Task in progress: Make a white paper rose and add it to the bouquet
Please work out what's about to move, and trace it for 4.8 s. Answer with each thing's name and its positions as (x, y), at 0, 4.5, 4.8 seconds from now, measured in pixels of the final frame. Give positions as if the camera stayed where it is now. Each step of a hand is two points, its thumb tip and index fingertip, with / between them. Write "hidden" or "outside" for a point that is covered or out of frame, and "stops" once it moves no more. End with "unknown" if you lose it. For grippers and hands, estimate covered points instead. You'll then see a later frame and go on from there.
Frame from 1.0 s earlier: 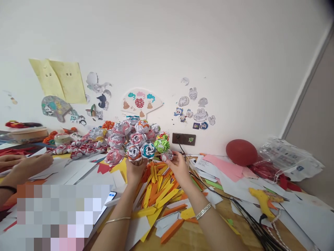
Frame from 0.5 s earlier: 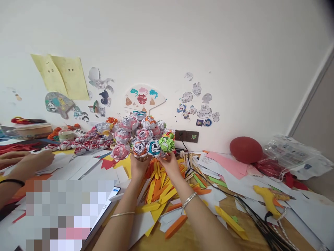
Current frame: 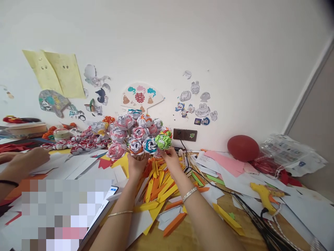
white paper rose: hidden (216, 196) (207, 200)
yellow hot glue gun: (264, 195) (264, 195) (261, 185)
left hand: (148, 154)/(136, 153) (212, 206)/(209, 186) (205, 205)/(203, 192)
right hand: (160, 150)/(162, 148) (235, 189)/(231, 187) (262, 195)/(267, 186)

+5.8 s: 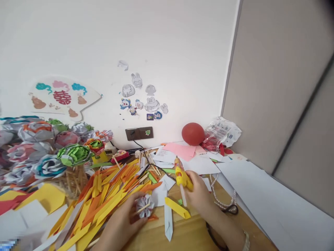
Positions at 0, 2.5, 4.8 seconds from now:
white paper rose: (145, 206) hidden (103, 179)
yellow hot glue gun: (182, 178) (167, 211) (173, 193)
right hand: (186, 184)/(182, 176) (163, 221)/(173, 220) unknown

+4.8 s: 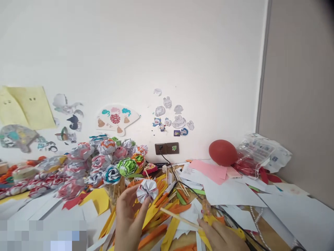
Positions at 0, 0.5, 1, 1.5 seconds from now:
white paper rose: (147, 191) (163, 208) (164, 209) (167, 213)
wooden stem stick: hidden (185, 220) (183, 219) (186, 228)
left hand: (145, 197)/(137, 189) (162, 214)/(162, 201) (164, 217)/(161, 202) (165, 222)/(170, 210)

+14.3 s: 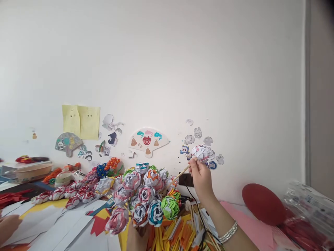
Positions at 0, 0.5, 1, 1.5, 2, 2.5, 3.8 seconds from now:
white paper rose: (202, 153) (173, 172) (173, 173) (175, 176) (174, 173) (171, 170) (174, 166)
wooden stem stick: (184, 171) (164, 187) (167, 187) (169, 187) (168, 183) (166, 182) (169, 178)
right hand: (192, 159)/(187, 167) (167, 181)/(167, 183) (169, 182)/(175, 185) (173, 181)/(173, 174) (171, 179)/(170, 172) (172, 174)/(168, 170) (176, 174)/(171, 160)

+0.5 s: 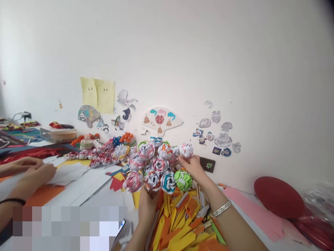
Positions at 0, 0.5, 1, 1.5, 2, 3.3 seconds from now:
white paper rose: (186, 150) (186, 151) (188, 154) (188, 150) (185, 147) (188, 143)
wooden stem stick: (176, 162) (178, 162) (181, 163) (180, 159) (178, 157) (182, 154)
right hand: (179, 156)/(178, 159) (181, 159)/(186, 163) (185, 157)/(186, 152) (185, 155)/(184, 149) (186, 151)/(182, 147) (190, 151)/(185, 138)

